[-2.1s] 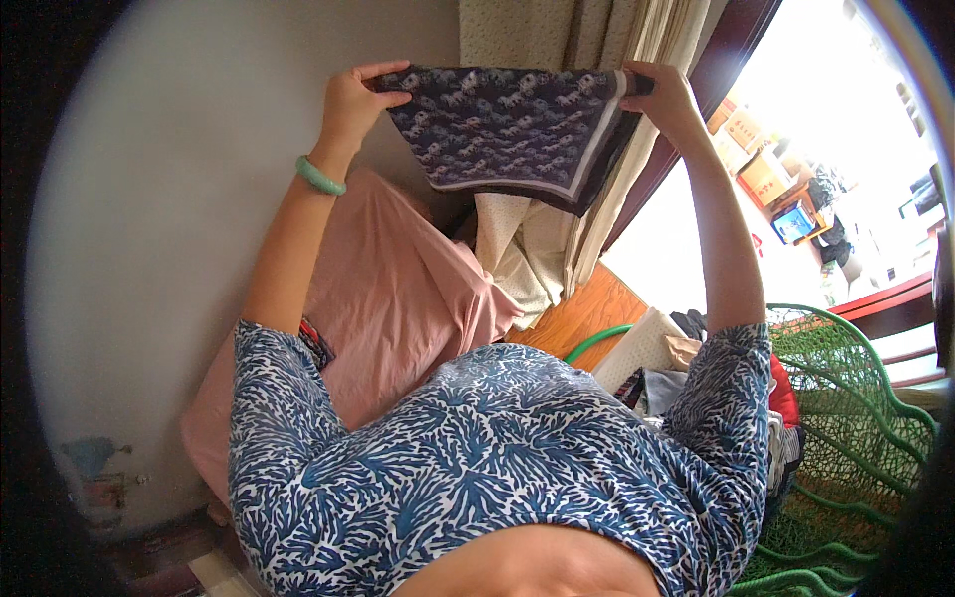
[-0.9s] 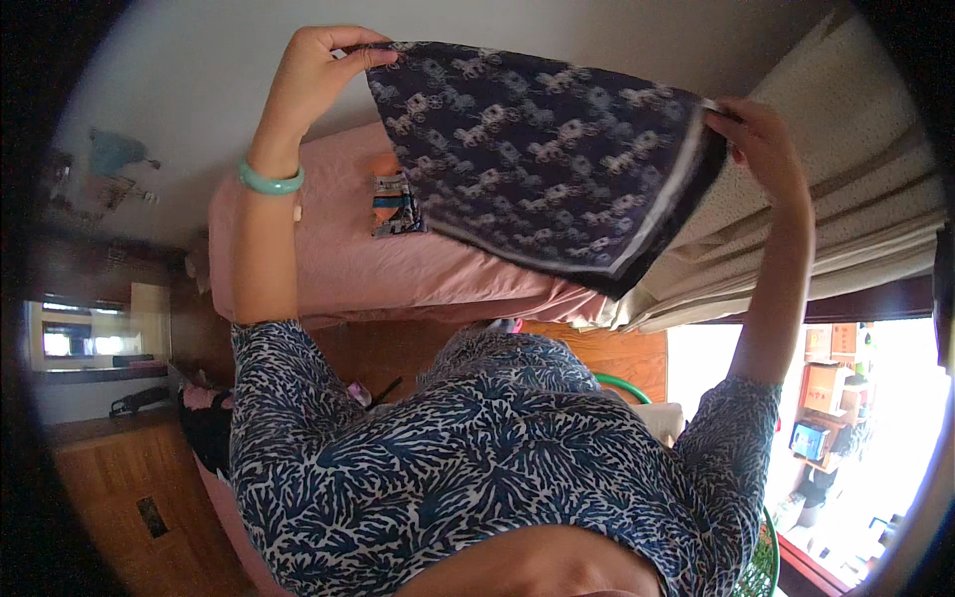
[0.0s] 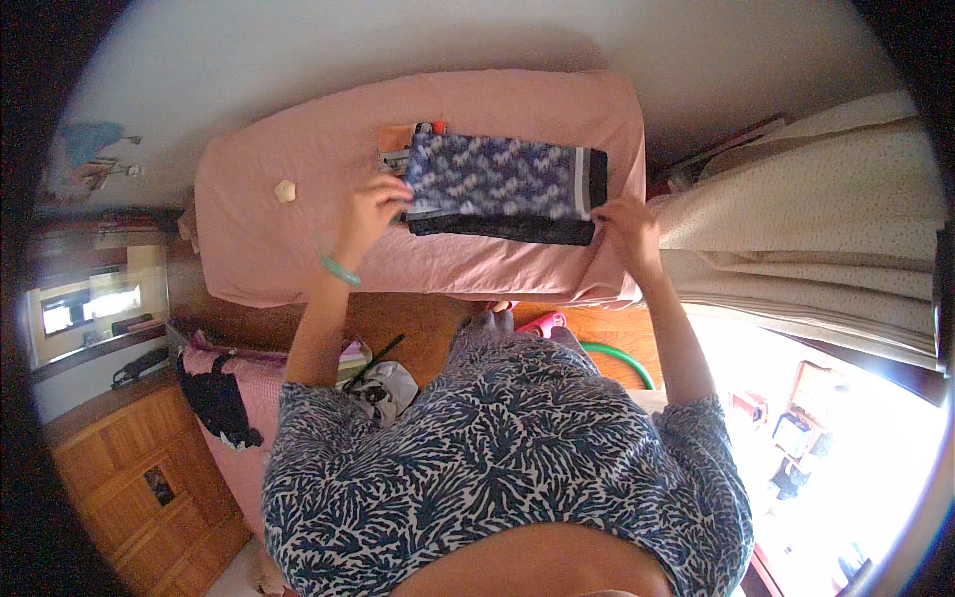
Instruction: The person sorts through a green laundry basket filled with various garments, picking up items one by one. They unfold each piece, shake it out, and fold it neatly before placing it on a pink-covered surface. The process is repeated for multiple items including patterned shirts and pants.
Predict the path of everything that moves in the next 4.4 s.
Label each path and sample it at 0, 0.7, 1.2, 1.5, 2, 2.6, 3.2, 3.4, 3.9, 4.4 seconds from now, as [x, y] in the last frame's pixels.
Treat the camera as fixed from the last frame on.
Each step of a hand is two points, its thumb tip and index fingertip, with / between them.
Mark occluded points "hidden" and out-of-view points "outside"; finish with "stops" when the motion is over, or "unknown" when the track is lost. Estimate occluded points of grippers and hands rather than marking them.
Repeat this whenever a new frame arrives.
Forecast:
navy patterned scarf: [504, 179] [494, 206] [507, 131] [512, 149] [516, 173] [510, 172] [523, 164] [525, 163] [486, 156] [479, 146]
left hand: [404, 200]/[407, 192] [444, 173]/[447, 150] [414, 130]/[414, 123] [431, 182]/[440, 180] [461, 184]/[462, 168] [448, 163]/[437, 147] [519, 180]/[525, 150] [518, 181]/[527, 150] [532, 170]/[541, 145] [494, 154]/[476, 145]
right hand: [611, 216]/[601, 210] [564, 189]/[569, 154] [618, 140]/[612, 129] [617, 185]/[603, 172] [591, 208]/[586, 193] [572, 173]/[570, 143] [576, 140]/[590, 111] [579, 139]/[586, 108] [580, 132]/[594, 104] [505, 170]/[498, 136]

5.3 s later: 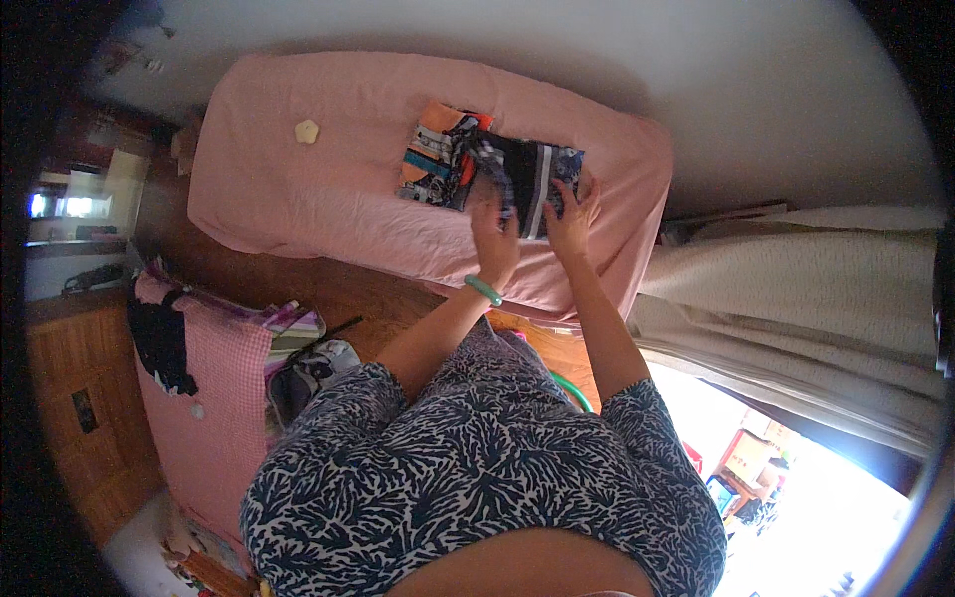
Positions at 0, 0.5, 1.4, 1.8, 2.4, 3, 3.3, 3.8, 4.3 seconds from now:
navy patterned scarf: [525, 182] [538, 173] [452, 149] [467, 126] [467, 126] hidden hidden hidden hidden
white floral scarf with black border: hidden hidden hidden hidden outside outside outside [541, 595] [523, 578]
left hand: [512, 215]/[499, 191] [538, 230]/[539, 203] [434, 151]/[429, 122] [473, 169]/[458, 130] [543, 411]/[548, 417] [541, 411]/[543, 414] [540, 423]/[543, 428] [536, 499]/[530, 498] [523, 536]/[520, 534]
right hand: [552, 199]/[560, 179] [540, 192]/[572, 172] [466, 179]/[498, 146] [538, 301]/[538, 285] [529, 446]/[534, 442] [541, 583]/[546, 589] outside [510, 576]/[512, 577] [499, 552]/[483, 562]

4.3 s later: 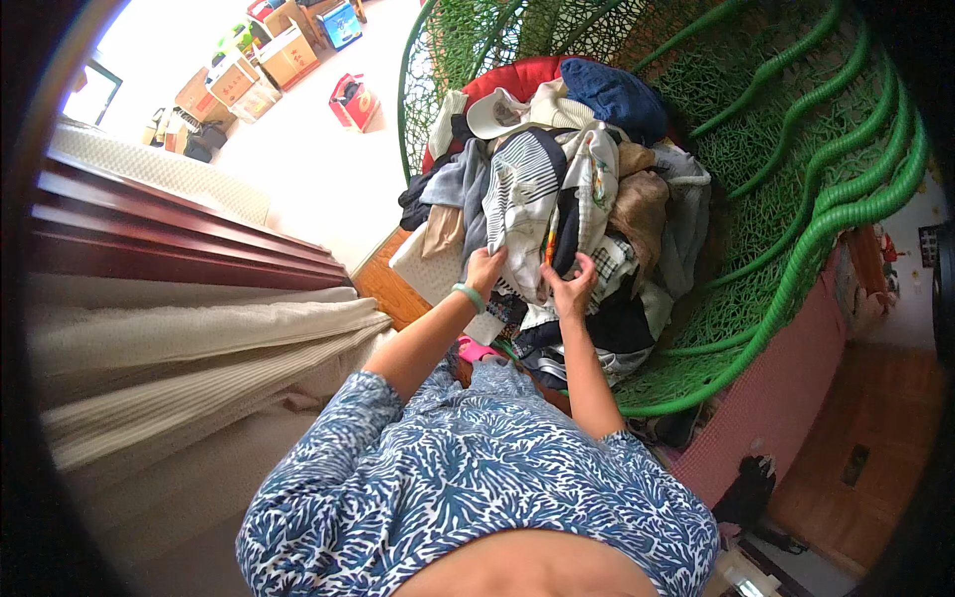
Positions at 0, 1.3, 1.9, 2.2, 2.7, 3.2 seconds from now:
white floral scarf with black border: [545, 201] [500, 304] [468, 309] [438, 279] [408, 267] [442, 272]
left hand: [505, 251]/[508, 251] [434, 307]/[453, 298] [385, 291]/[380, 293] [375, 222]/[376, 218] [444, 203]/[472, 185] [415, 170]/[429, 156]
right hand: [540, 265]/[567, 257] [587, 367]/[581, 343] [577, 359]/[591, 356] [583, 318]/[608, 316] [476, 200]/[483, 184] [603, 316]/[633, 268]

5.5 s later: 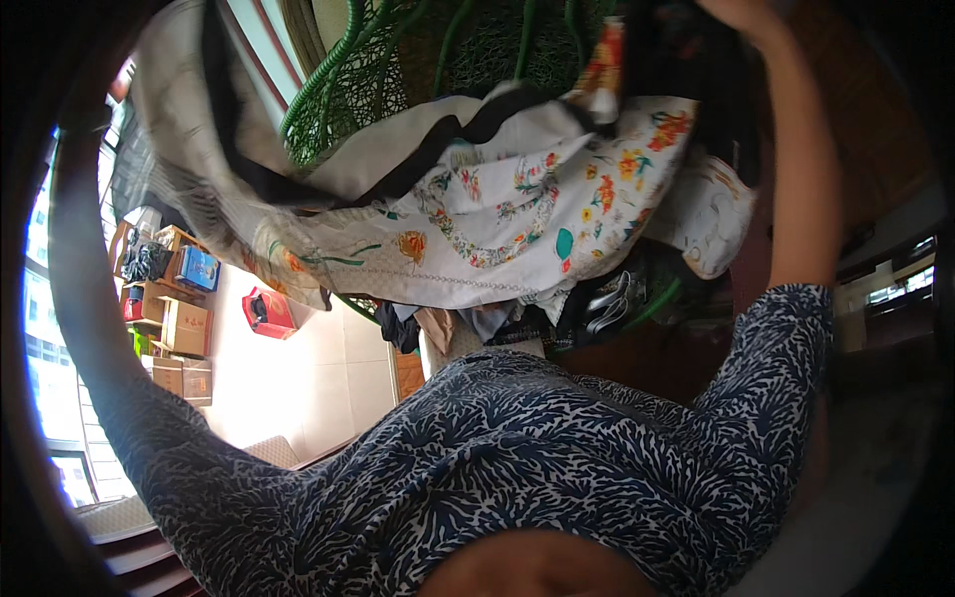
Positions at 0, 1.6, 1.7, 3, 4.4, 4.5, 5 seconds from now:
white floral scarf with black border: [463, 209] [516, 169] [516, 177] [446, 256] [432, 251] [432, 252] [425, 246]
left hand: outside [403, 74]/[395, 63] [407, 78]/[400, 68] [432, 309]/[429, 308] [476, 300]/[479, 296] [474, 300]/[478, 296] [463, 298]/[472, 294]
right hand: outside [754, 163]/[749, 164] [747, 167]/[741, 165] [500, 203]/[513, 210] [485, 289]/[493, 266] [482, 294]/[489, 272] [469, 313]/[471, 291]

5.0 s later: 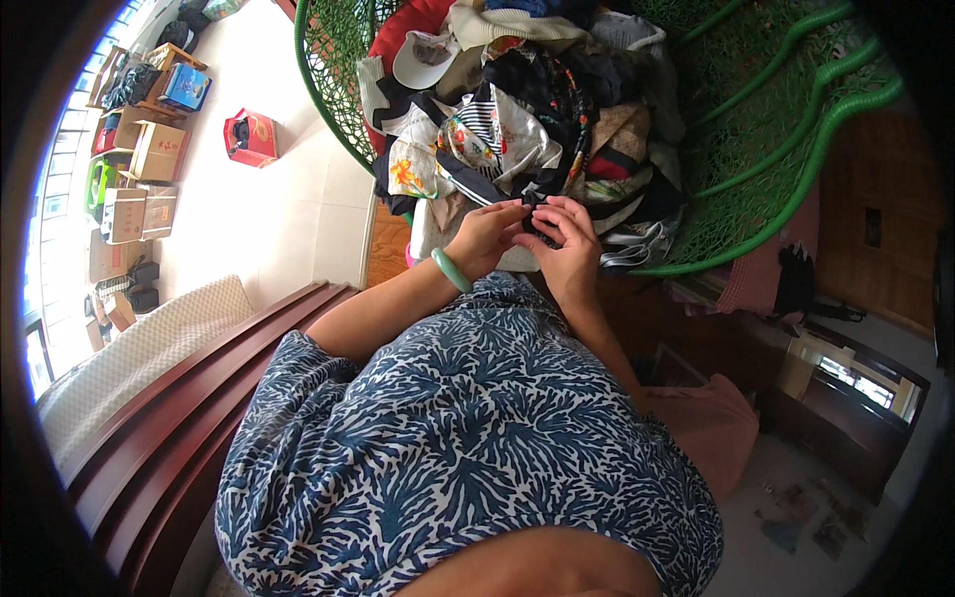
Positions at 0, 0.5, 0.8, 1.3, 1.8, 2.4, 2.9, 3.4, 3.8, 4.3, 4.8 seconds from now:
white floral scarf with black border: [500, 137] [507, 140] [505, 138] [592, 179] [586, 226] [586, 162] [558, 139] [528, 117] [539, 145] [527, 242] [609, 185]
left hand: [517, 207]/[526, 205] [530, 216]/[535, 219] [529, 219]/[526, 212] [476, 105]/[457, 98] [413, 94]/[407, 93] outside unknown
right hand: [525, 231]/[538, 211] [545, 229]/[547, 222] [550, 250]/[554, 251] [839, 368]/[835, 347] [887, 432]/[893, 415] [912, 323]/[914, 324] unknown

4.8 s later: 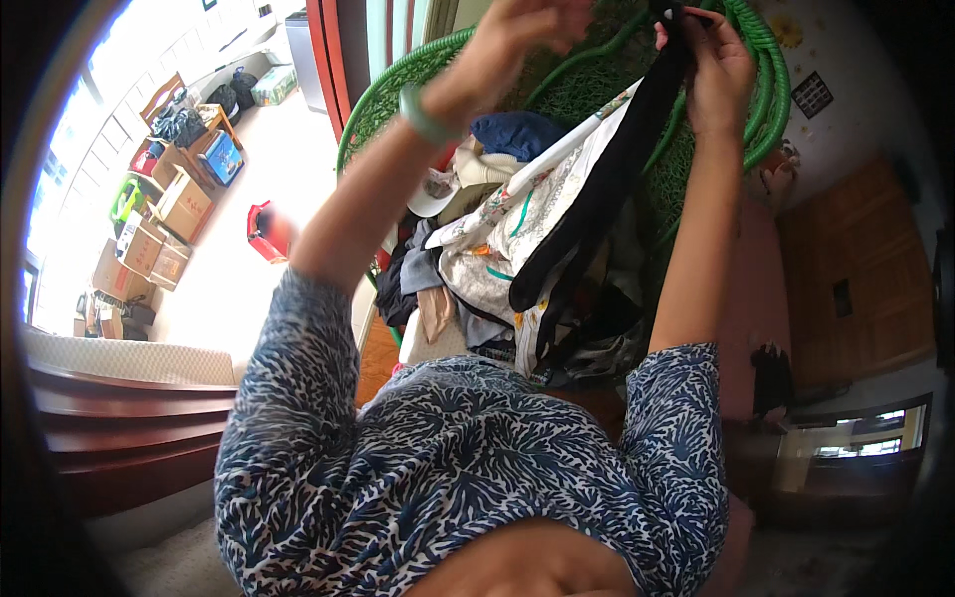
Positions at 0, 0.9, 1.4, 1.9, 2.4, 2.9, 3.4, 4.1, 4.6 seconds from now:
white floral scarf with black border: [560, 216] [545, 171] [533, 173] [520, 174] [514, 172] [553, 205] [579, 178] [574, 174] [593, 180]
left hand: [589, 59]/[588, 23] [376, 83]/[384, 72] unknown
right hand: [692, 20]/[682, 11] [752, 80]/[749, 77] unknown

